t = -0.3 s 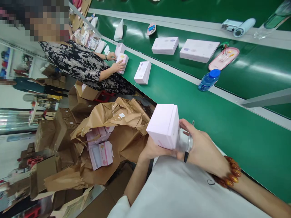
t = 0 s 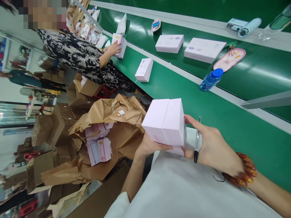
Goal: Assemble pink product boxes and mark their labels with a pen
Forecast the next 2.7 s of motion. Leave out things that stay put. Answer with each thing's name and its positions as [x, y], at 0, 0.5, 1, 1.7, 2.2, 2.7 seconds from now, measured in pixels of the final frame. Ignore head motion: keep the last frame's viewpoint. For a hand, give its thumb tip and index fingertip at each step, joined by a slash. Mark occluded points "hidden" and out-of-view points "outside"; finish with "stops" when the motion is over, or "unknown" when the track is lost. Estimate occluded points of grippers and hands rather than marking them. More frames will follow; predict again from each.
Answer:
pink product box: [165, 124] [172, 130] [180, 154] stops
ballpoint pen: [198, 140] [197, 138] [235, 164] [263, 176] [263, 178] [261, 177]
left hand: [175, 149]/[163, 123] [179, 152]/[174, 125] [161, 165]/[166, 139] [161, 182]/[173, 159] [163, 181]/[173, 159] [160, 181]/[172, 161]
right hand: [184, 147]/[178, 118] [175, 140]/[179, 117] [239, 157]/[214, 153] [208, 149]/[228, 176] [201, 143]/[211, 174] [205, 145]/[211, 174]

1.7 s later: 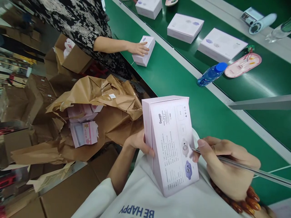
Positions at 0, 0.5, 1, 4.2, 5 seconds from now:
pink product box: [170, 144] [170, 144] [170, 145] [141, 48] [141, 48]
ballpoint pen: [241, 168] [240, 170] [238, 169] [159, 132] [168, 130]
left hand: [146, 167]/[159, 147] [147, 166]/[159, 147] [144, 166]/[158, 149] [148, 159]/[149, 138] [154, 155]/[154, 135]
right hand: [196, 141]/[209, 166] [191, 134]/[193, 163] [194, 137]/[193, 163] [147, 121]/[146, 123] [154, 118]/[152, 119]

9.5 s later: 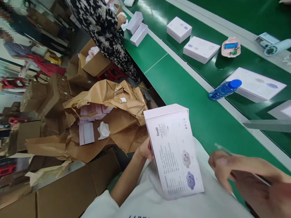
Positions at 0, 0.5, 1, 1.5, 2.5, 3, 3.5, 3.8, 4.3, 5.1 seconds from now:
pink product box: hidden hidden hidden [175, 149] [176, 126] [179, 94] [160, 66] stops
pink product box: [86, 133] [86, 133] [86, 133] [86, 133] [86, 133] [86, 133] [85, 135] [89, 135] [130, 140] [157, 140]
ballpoint pen: [248, 170] [249, 189] [247, 189] [247, 190] [221, 150] [195, 103] [173, 89] [177, 115] [143, 137] [195, 144]
right hand: [273, 190]/[209, 170] [200, 159]/[214, 179] [199, 158]/[210, 181] [197, 156]/[205, 179] [196, 136]/[194, 140] [181, 96]/[189, 98] [162, 85]/[165, 90] [166, 112]/[172, 114] [128, 130]/[130, 125] [167, 130]/[167, 127]

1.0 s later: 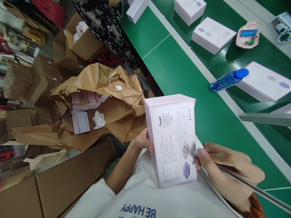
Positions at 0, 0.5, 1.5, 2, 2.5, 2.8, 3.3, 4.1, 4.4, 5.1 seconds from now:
pink product box: hidden [172, 141] [173, 118] [179, 84] [160, 50] stops
pink product box: [80, 122] [80, 122] [80, 122] [80, 122] [79, 125] [83, 125] [126, 130] [154, 132] [156, 133] [158, 132]
ballpoint pen: [243, 182] [242, 183] [217, 142] [195, 94] [173, 77] [175, 107] [140, 128] [192, 136] [197, 138] [186, 139]
right hand: [196, 150]/[206, 172] [194, 149]/[199, 170] [193, 128]/[190, 131] [181, 86]/[189, 89] [161, 73]/[165, 79] [163, 103]/[169, 105] [123, 120]/[126, 115] [165, 122]/[164, 118] [168, 124]/[165, 122] [170, 127]/[165, 116]

